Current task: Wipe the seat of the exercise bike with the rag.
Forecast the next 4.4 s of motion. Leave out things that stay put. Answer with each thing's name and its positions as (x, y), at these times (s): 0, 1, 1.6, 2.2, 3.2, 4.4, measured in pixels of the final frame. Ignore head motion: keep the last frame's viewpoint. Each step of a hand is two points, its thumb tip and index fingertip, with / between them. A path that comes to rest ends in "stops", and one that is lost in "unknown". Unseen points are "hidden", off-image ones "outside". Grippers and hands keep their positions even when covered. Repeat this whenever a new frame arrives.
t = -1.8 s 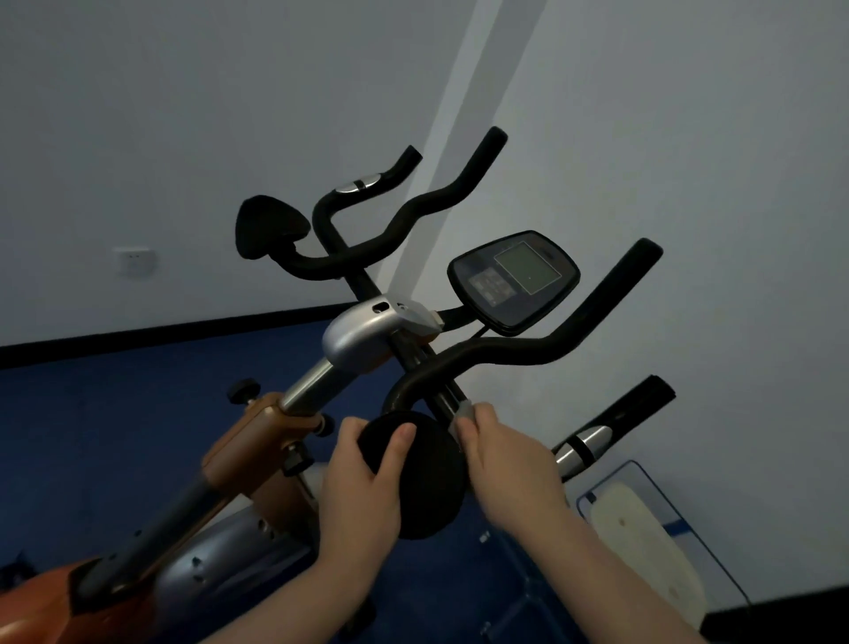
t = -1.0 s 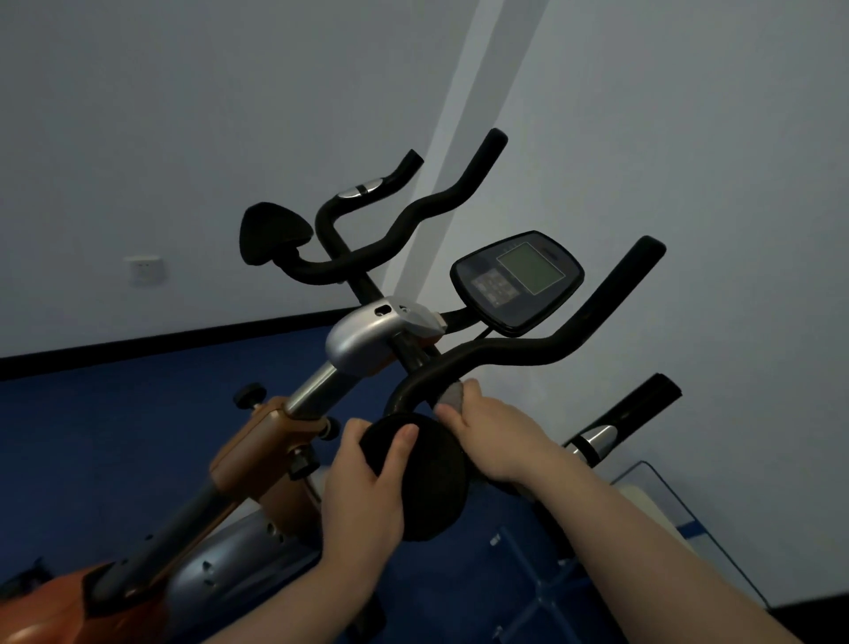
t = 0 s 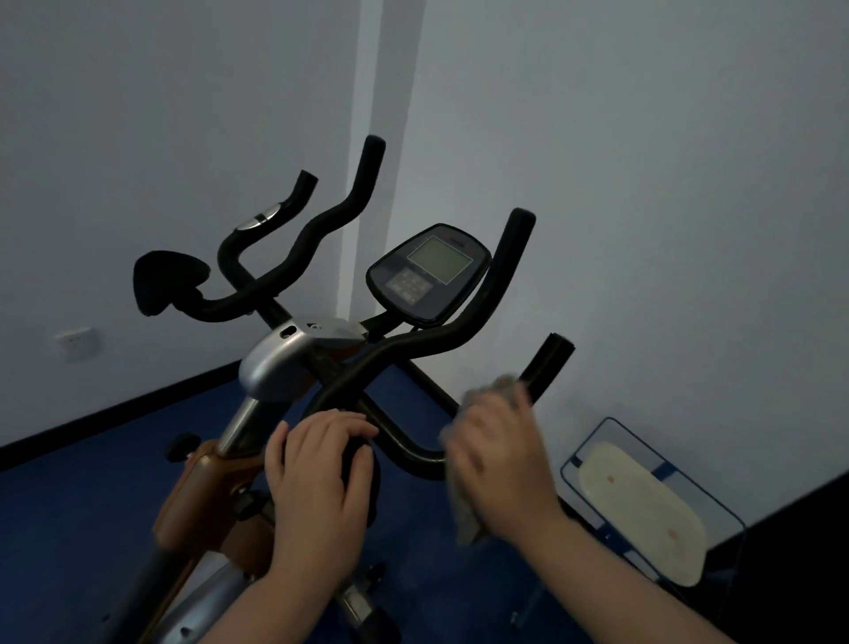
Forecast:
gray cleaning rag: (467, 458) (556, 381) (538, 377) (530, 387) (533, 371) (509, 413)
left hand: (363, 449)/(379, 437) (489, 392)/(475, 429) (481, 399)/(472, 442) (479, 400)/(484, 423) (481, 403)/(488, 430) (472, 401)/(467, 421)
right hand: (453, 427)/(457, 430) (541, 320)/(548, 351) (556, 322)/(539, 343) (551, 360)/(530, 351) (551, 334)/(551, 334) (534, 370)/(538, 359)

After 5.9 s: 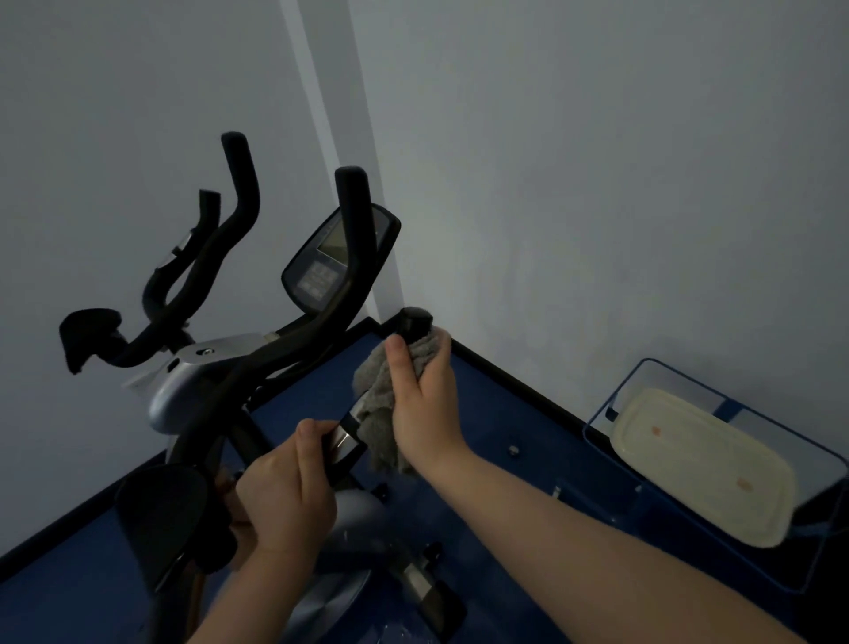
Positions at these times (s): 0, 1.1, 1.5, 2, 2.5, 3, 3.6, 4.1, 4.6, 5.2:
gray cleaning rag: (382, 398) (381, 390) (387, 366) (383, 413) (387, 323) (422, 330) (366, 472) (354, 500) (270, 487) (274, 494)
left hand: (296, 422)/(335, 429) (308, 441)/(330, 456) (308, 447)/(340, 445) (309, 452)/(346, 436) (304, 446)/(334, 442) (272, 455)/(302, 442) (276, 462)/(265, 424) (131, 481)/(137, 431) (160, 481)/(150, 452) (159, 478)/(144, 457)
right hand: (391, 336)/(396, 333) (396, 324)/(410, 335) (403, 306)/(417, 318) (396, 358)/(408, 358) (361, 353)/(389, 341) (323, 390)/(366, 386) (284, 447)/(303, 417) (315, 488)/(283, 443) (249, 471)/(278, 441) (229, 445)/(271, 436)

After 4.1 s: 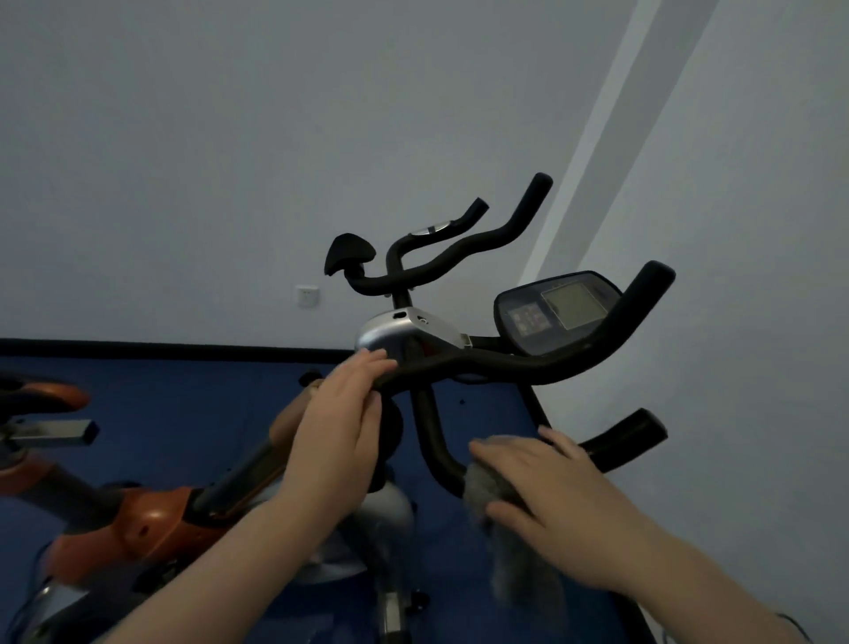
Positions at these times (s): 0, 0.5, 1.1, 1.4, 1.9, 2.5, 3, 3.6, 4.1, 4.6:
gray cleaning rag: (504, 531) (422, 459) (418, 466) (445, 424) (472, 429) (485, 437) (512, 433) (554, 346) (485, 369) (496, 357)
left hand: (375, 391)/(398, 359) (363, 396)/(368, 371) (367, 394)/(372, 374) (418, 387)/(429, 360) (469, 398)/(457, 382) (487, 390)/(470, 375) (500, 380)/(511, 341) (533, 324)/(527, 320) (402, 347)/(416, 342) (369, 367)/(379, 381)
right hand: (482, 496)/(466, 438) (419, 436)/(444, 428) (414, 404)/(436, 418) (444, 377)/(458, 383) (490, 405)/(501, 351) (511, 373)/(514, 378) (550, 391)/(543, 368) (576, 277)/(567, 260) (487, 334)/(513, 359) (450, 358)/(451, 347)

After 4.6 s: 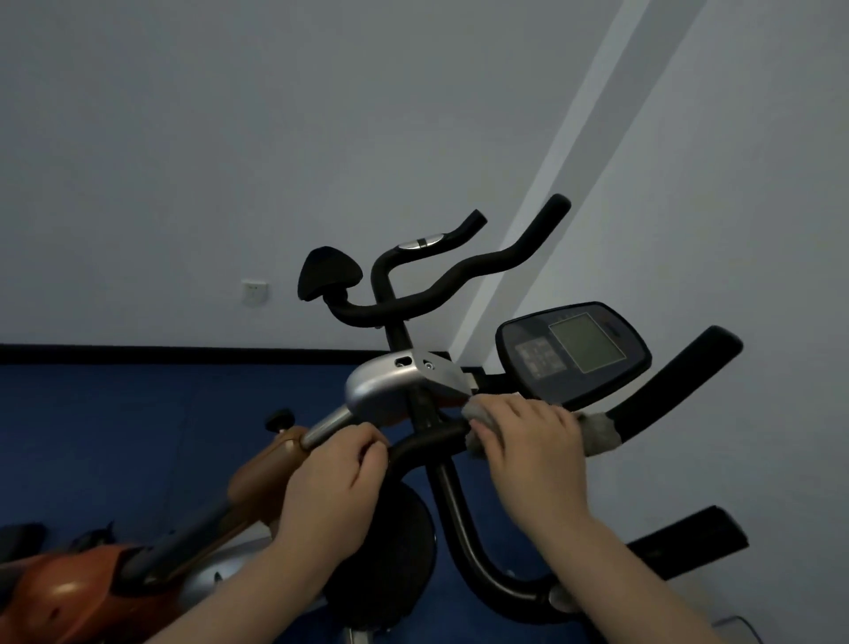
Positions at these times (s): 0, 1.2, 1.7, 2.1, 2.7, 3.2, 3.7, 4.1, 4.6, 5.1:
gray cleaning rag: (531, 425) (426, 432) (421, 408) (410, 424) (435, 405) (534, 425) (621, 511) (613, 534) (791, 528) (751, 547)
left hand: (377, 440)/(392, 459) (333, 442)/(377, 479) (322, 447)/(370, 480) (324, 446)/(370, 479) (370, 432)/(399, 439) (481, 405)/(497, 398) (546, 466)/(582, 459) (547, 517)/(580, 519) (620, 511)/(646, 525) (611, 534)/(585, 591)
right hand: (475, 425)/(473, 407) (413, 432)/(395, 411) (395, 470)/(365, 458) (413, 443)/(382, 434) (456, 441)/(412, 424) (543, 427)/(514, 407) (621, 580)/(619, 540) (631, 569)/(613, 541) outside/(819, 498) (777, 558)/(792, 507)

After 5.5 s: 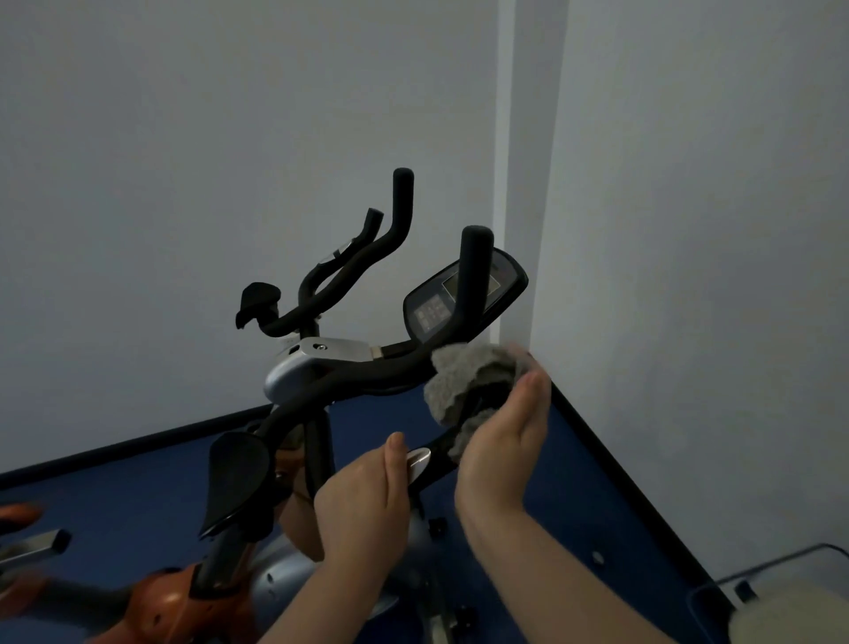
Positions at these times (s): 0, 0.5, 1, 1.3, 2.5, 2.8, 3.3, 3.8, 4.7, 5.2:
gray cleaning rag: (471, 389) (468, 393) (511, 253) (489, 275) (474, 261) (471, 260) (516, 283) (452, 231) (435, 326) (367, 341)
left hand: (395, 440)/(403, 483) (395, 443)/(402, 479) (404, 267)/(427, 290) (444, 299)/(432, 350) (441, 307)/(416, 354) (437, 307)/(418, 351) (437, 316)/(421, 354) (388, 356)/(402, 359) (275, 398)/(294, 398) (269, 408)/(287, 394)
right hand: (529, 374)/(511, 344) (524, 366)/(487, 350) (549, 213)/(518, 206) (496, 266)/(489, 248) (512, 238)/(483, 237) (505, 238)/(483, 227) (538, 255)/(512, 264) (421, 297)/(418, 281) (385, 357)/(396, 348) (336, 375)/(342, 362)

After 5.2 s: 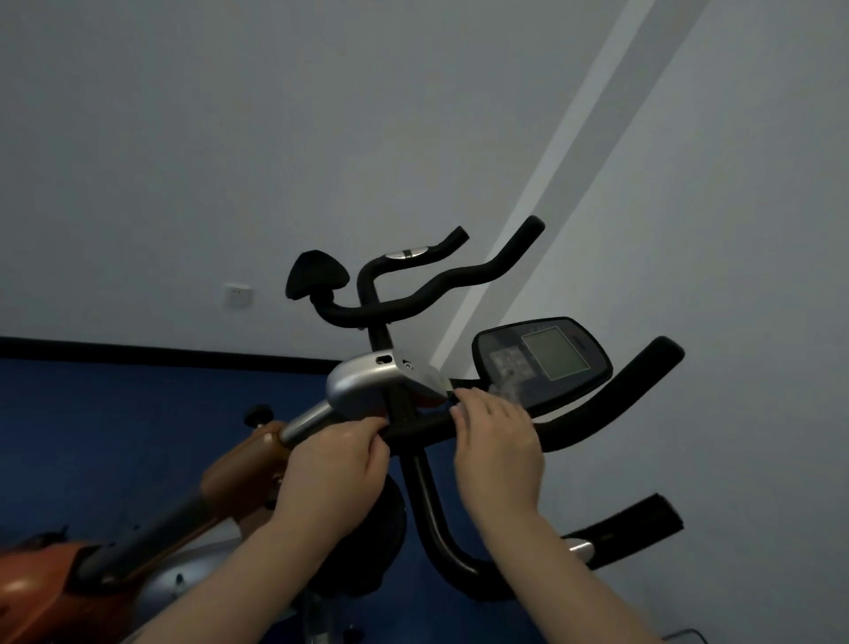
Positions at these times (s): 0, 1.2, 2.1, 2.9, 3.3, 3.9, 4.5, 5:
gray cleaning rag: (504, 394) (408, 404) (423, 474) (432, 495) (452, 516) (573, 524) (568, 511) (462, 590)
left hand: (378, 432)/(393, 418) (316, 442)/(340, 436) (367, 451)/(391, 444) (361, 449)/(386, 453) (358, 445)/(383, 454) (357, 446)/(384, 456) (362, 447)/(388, 459) (370, 444)/(386, 427)
right hand: (458, 416)/(462, 403) (426, 420)/(395, 391) (413, 500)/(432, 428) (422, 518)/(453, 459) (436, 566)/(442, 502) (577, 555)/(567, 513) (582, 543)/(571, 509) (462, 563)/(460, 497)

